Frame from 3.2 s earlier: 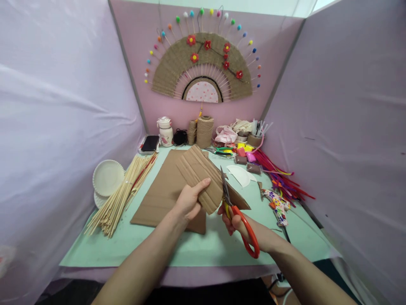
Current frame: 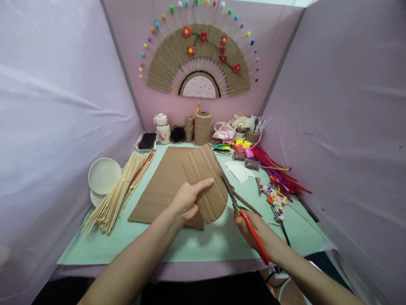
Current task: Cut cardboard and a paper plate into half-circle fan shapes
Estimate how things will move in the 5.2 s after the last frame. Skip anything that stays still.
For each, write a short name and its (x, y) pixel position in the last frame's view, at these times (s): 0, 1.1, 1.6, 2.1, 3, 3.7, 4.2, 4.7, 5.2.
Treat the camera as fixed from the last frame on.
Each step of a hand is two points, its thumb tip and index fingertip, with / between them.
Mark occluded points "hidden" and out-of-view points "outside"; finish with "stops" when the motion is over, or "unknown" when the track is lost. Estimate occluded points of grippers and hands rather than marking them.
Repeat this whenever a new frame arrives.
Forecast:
red and yellow handled scissors: (239, 212) hidden hidden (244, 216) (247, 219) (249, 218) (249, 219) (249, 219) (253, 221)
half-circle cardboard piece: (207, 186) (212, 192) (213, 193) (214, 194) (216, 196) (217, 195) (219, 200) (219, 201) (222, 202)
left hand: (216, 179)/(213, 172) (224, 187)/(221, 182) (223, 188)/(221, 182) (225, 188)/(221, 180) (227, 194)/(225, 184) (227, 186)/(224, 179) (230, 191)/(228, 186) (231, 194)/(230, 186) (235, 196)/(234, 187)

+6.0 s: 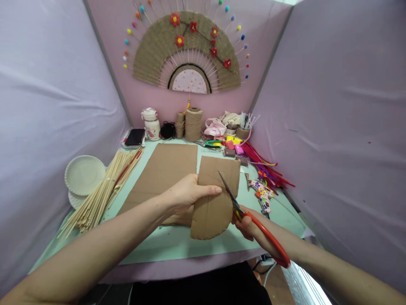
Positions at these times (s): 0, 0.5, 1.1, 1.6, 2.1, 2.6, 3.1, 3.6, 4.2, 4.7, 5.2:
red and yellow handled scissors: (242, 214) (244, 211) (247, 209) (241, 214) (237, 209) (239, 210) (244, 209) (250, 192) (257, 171) (246, 166) (248, 171)
half-circle cardboard piece: (214, 200) (214, 198) (217, 196) (212, 200) (208, 198) (210, 199) (169, 151) (186, 174) (192, 173) (198, 191) (199, 204)
left hand: (225, 190)/(224, 185) (224, 189)/(225, 184) (222, 180)/(221, 181) (221, 189)/(221, 190) (217, 185)/(216, 186) (216, 186)/(216, 188) (171, 139)/(171, 139) (185, 161)/(184, 156) (194, 161)/(191, 152) (201, 161)/(202, 171) (206, 167)/(208, 180)
right hand: (242, 217)/(237, 227) (240, 212)/(246, 227) (243, 209)/(250, 223) (240, 211)/(238, 227) (235, 205)/(231, 224) (230, 209)/(243, 226) (241, 208)/(247, 223) unknown

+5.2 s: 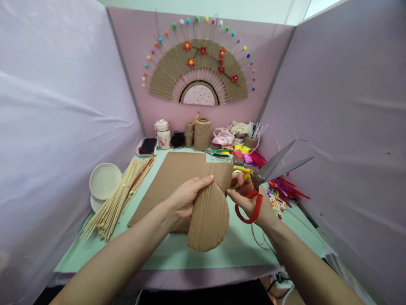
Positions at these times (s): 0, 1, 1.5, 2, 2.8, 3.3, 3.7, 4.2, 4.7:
red and yellow handled scissors: (258, 180) hidden hidden (227, 207) (231, 204) (234, 195) (230, 186) (239, 183) (244, 178)
half-circle cardboard piece: (210, 211) (194, 186) (186, 179) (194, 179) (209, 200) (216, 203) (213, 200) (211, 189) (209, 187)
left hand: (217, 176)/(219, 188) (200, 167)/(200, 167) (189, 163)/(189, 161) (188, 165)/(189, 163) (203, 178)/(205, 178) (215, 172)/(214, 172) (220, 172)/(217, 172) (220, 178)/(219, 178) (217, 177)/(216, 176)

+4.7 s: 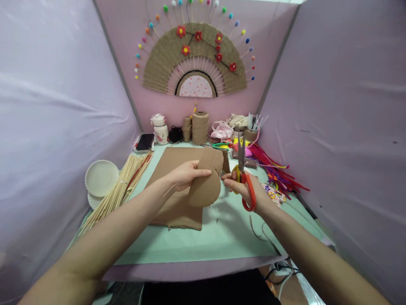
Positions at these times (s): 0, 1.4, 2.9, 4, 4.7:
red and yellow handled scissors: (242, 172) (228, 195) (232, 206) (233, 203) (236, 209)
half-circle cardboard piece: (206, 182) (203, 190) (205, 204) (202, 200) (201, 206)
left hand: (214, 172)/(214, 170) (211, 177)/(211, 175) (220, 187)/(220, 192) (213, 182)/(216, 184) (216, 189)/(215, 192)
right hand: (223, 180)/(232, 182) (221, 198)/(234, 212) (228, 209)/(232, 221) (237, 220)/(228, 217) (231, 215)/(242, 224)

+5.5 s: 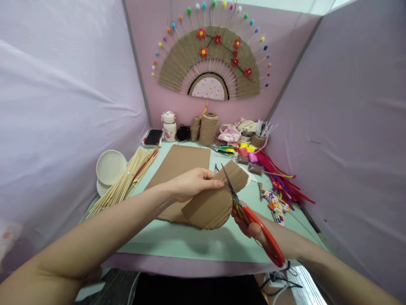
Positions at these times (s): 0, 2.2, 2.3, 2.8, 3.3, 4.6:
red and yellow handled scissors: (241, 208) (244, 217) (245, 217) (244, 215) (260, 206) (231, 173)
half-circle cardboard piece: (211, 204) (208, 212) (207, 213) (208, 215) (220, 203) (203, 182)
left hand: (227, 185)/(225, 191) (227, 187)/(219, 197) (227, 186)/(219, 197) (230, 191)/(222, 201) (235, 179)/(228, 185) (197, 173)/(198, 175)
right hand: (251, 225)/(234, 223) (238, 218)/(247, 232) (238, 218)/(248, 232) (239, 217)/(245, 230) (255, 201)/(253, 218) (214, 179)/(224, 178)

